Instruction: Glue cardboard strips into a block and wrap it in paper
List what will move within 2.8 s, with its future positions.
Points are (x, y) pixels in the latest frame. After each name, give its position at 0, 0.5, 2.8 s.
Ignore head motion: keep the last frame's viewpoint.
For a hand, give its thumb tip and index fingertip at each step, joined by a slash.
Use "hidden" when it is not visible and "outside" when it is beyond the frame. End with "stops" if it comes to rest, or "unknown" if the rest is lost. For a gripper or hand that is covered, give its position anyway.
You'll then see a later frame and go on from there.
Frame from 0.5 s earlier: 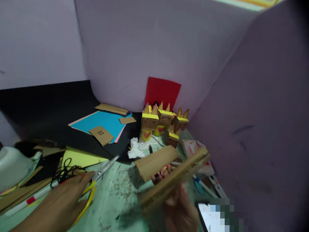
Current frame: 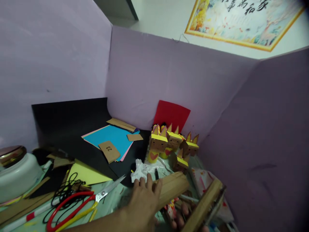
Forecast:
folded brown cardboard strip: (177, 213) (168, 208) (154, 212)
flat brown cardboard piece: (169, 188) (91, 138) (89, 141)
left hand: (153, 223)/(160, 179) (96, 158)/(95, 142) (127, 199)/(122, 189)

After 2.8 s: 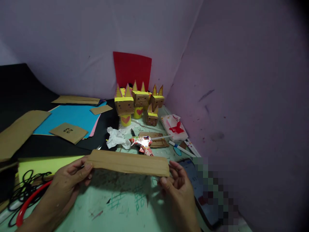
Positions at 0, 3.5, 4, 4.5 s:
folded brown cardboard strip: (129, 164) (126, 174) (124, 175) (127, 174)
left hand: (99, 168)/(94, 163) (100, 176)/(98, 176) (100, 174)/(99, 175) (102, 171)/(96, 179)
right hand: (161, 175)/(167, 165) (145, 174)/(149, 172) (146, 173)/(149, 175) (151, 172)/(153, 173)

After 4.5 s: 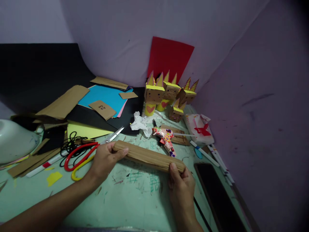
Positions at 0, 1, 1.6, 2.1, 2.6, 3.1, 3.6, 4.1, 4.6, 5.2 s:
folded brown cardboard strip: (149, 157) (146, 158) (154, 150) (150, 153) (147, 157) (128, 183) (129, 181) (130, 177) (131, 173) (131, 172)
left hand: (129, 147)/(122, 152) (131, 158)/(147, 153) (123, 137)/(119, 137) (133, 149)/(131, 144) (126, 145)/(120, 154) (128, 156)/(115, 161) (130, 146)/(125, 154) (128, 144)/(118, 155) (127, 142)/(120, 153) (127, 142)/(123, 153)
right hand: (172, 162)/(171, 164) (169, 160)/(169, 166) (174, 157)/(171, 158) (171, 158)/(170, 159) (179, 165)/(174, 175) (164, 180)/(156, 163) (134, 171)/(129, 157) (135, 163)/(130, 156) (138, 167)/(129, 154) (133, 170)/(128, 153)

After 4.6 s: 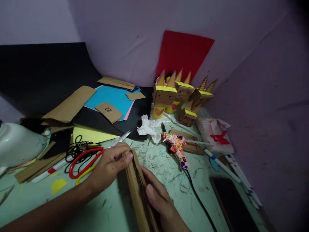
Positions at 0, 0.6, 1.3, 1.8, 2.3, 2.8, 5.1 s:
folded brown cardboard strip: (140, 192) (140, 189) (140, 186) (134, 187) (130, 185) (139, 217) (144, 156)
left hand: (135, 153)/(127, 165) (135, 152)/(130, 163) (133, 152)/(123, 165) (129, 149)/(122, 166) (128, 150)/(118, 166) (134, 155)/(121, 166) (151, 179)/(150, 163)
right hand: (148, 186)/(137, 166) (141, 188)/(135, 163) (149, 187)/(137, 166) (136, 160)/(124, 150) (133, 166)/(131, 152) (127, 164)/(120, 155) unknown

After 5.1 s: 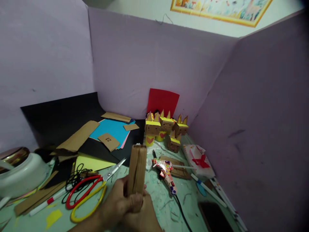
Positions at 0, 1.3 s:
left hand: (142, 195)/(142, 185) (117, 161)/(114, 156)

